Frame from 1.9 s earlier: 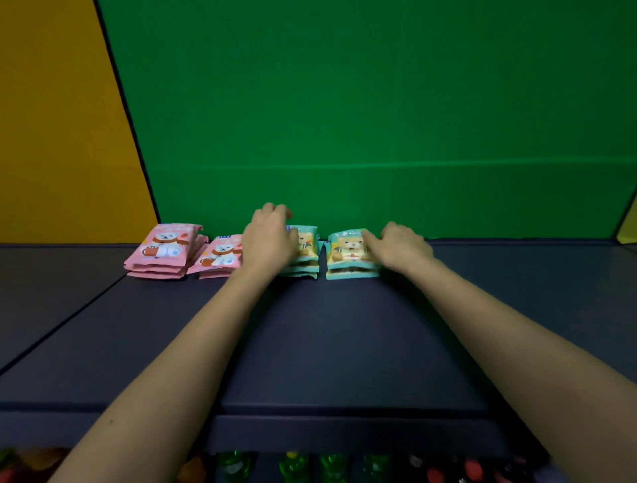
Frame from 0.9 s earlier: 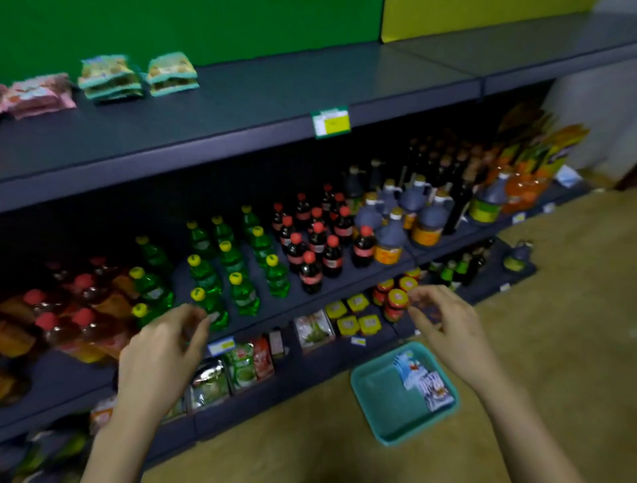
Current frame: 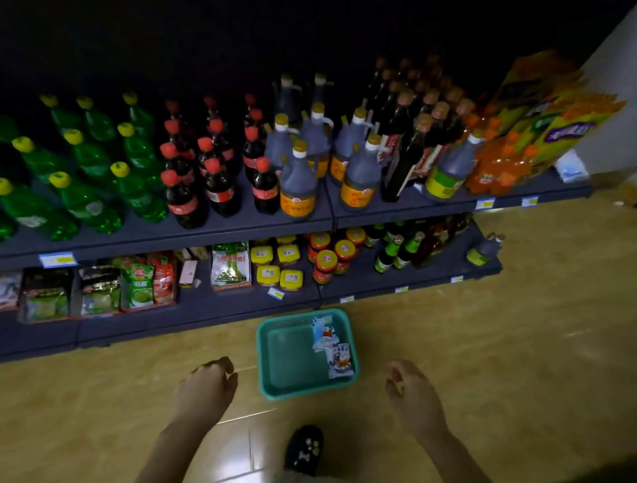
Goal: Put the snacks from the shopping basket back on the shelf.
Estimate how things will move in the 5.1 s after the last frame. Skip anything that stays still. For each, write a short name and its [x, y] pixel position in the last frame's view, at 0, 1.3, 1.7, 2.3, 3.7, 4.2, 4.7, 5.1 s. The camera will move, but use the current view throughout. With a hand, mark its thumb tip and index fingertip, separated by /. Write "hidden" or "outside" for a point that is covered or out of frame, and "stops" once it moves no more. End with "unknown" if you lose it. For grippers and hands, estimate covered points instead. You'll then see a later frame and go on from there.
purple cartoon snack packet: [339, 361] [335, 362] [353, 354] [363, 354] [277, 229] outside outside outside
purple cartoon snack packet: hidden hidden [337, 360] [337, 360] [32, 272] outside outside outside
left hand: [239, 365]/[236, 363] [317, 358]/[319, 360] [338, 365]/[335, 364] [346, 365]/[333, 361] [69, 260]/[99, 266] outside outside outside
right hand: [388, 383]/[381, 367] [328, 364]/[343, 351] [346, 353]/[352, 347] [358, 352]/[360, 345] [253, 221]/[247, 200] outside outside outside

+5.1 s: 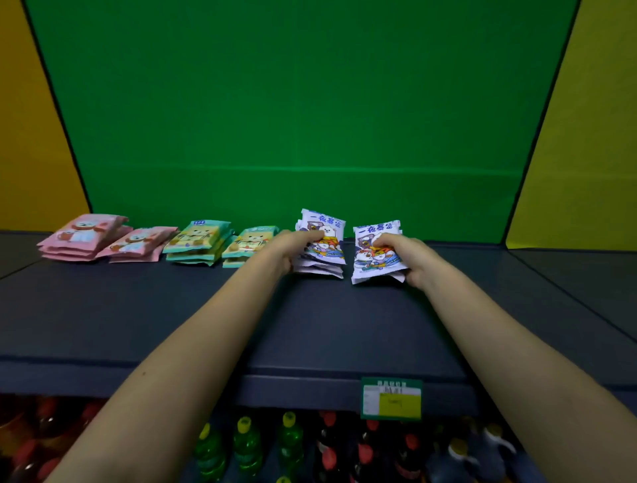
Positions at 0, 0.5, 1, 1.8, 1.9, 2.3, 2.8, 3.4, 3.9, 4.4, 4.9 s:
purple cartoon snack packet: [377, 251] [364, 249] stops
left hand: [325, 237]/[324, 245] [318, 232]/[310, 248] [267, 245]/[267, 247] outside outside outside outside outside outside outside outside
right hand: [371, 245]/[375, 248] [365, 239]/[375, 248] [423, 251]/[419, 256] outside outside outside outside outside outside outside outside

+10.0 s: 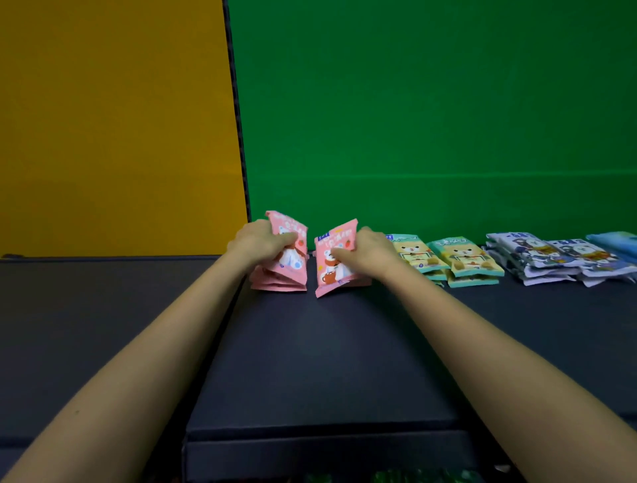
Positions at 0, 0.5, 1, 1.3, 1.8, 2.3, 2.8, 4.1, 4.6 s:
pink bear snack packet: [287, 247] [287, 333] [289, 333] [276, 321] stops
pink bear snack packet: [335, 257] [359, 324] [356, 327] [362, 326] stops
green and yellow snack packet: [413, 253] [413, 253] [413, 253] [413, 253] [413, 253] [413, 253] [414, 254] [464, 331] [459, 327]
green and yellow snack packet: [466, 257] [466, 257] [466, 257] [466, 257] [466, 257] [466, 257] [463, 255] [527, 326] [537, 329]
left hand: [297, 233]/[282, 250] [288, 305]/[258, 294] [297, 321]/[291, 291] [279, 252]/[269, 237] [289, 260]/[275, 241] [342, 232]/[337, 236] [437, 245]/[383, 257] [457, 304]/[423, 275] [467, 264]/[439, 254]
right hand: [331, 249]/[351, 250] [355, 312]/[379, 295] [349, 321]/[348, 295] [332, 259]/[331, 245] [328, 272]/[339, 261] [453, 236]/[453, 226] [448, 254]/[481, 256] [525, 303]/[522, 285] [560, 279]/[559, 283]

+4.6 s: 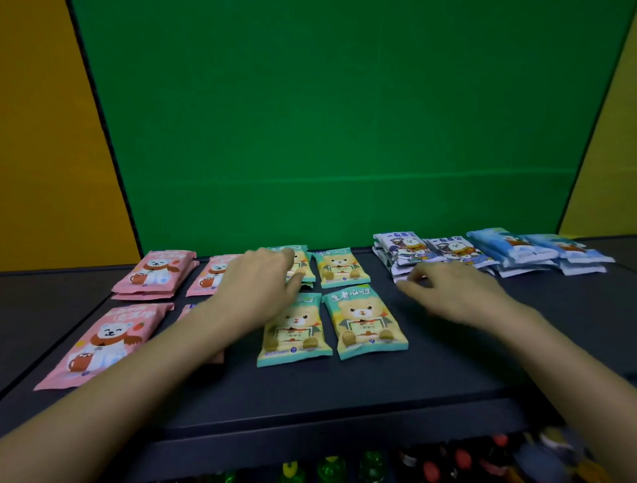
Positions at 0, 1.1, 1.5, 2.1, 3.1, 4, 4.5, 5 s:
purple cartoon snack packet: [459, 252] [456, 252] [450, 249] [525, 281] [545, 301] stops
purple cartoon snack packet: [406, 248] [416, 247] [414, 244] [461, 270] [476, 308] stops
light blue snack packet: [511, 246] [511, 246] [511, 246] [511, 246] [511, 246] [511, 246] [496, 246] [520, 238]
left hand: [306, 264]/[290, 256] [421, 245]/[395, 255] [414, 243]/[394, 248] [444, 252]/[432, 275] [409, 249]/[394, 259] [475, 225]/[463, 229] [535, 241]/[480, 246] [532, 223]/[535, 238]
right hand: [394, 275]/[405, 279] [441, 249]/[478, 249] [449, 238]/[459, 248] [520, 266]/[533, 281] [458, 251]/[455, 242] [551, 217]/[543, 214] [560, 248]/[591, 255] [592, 230]/[619, 246]

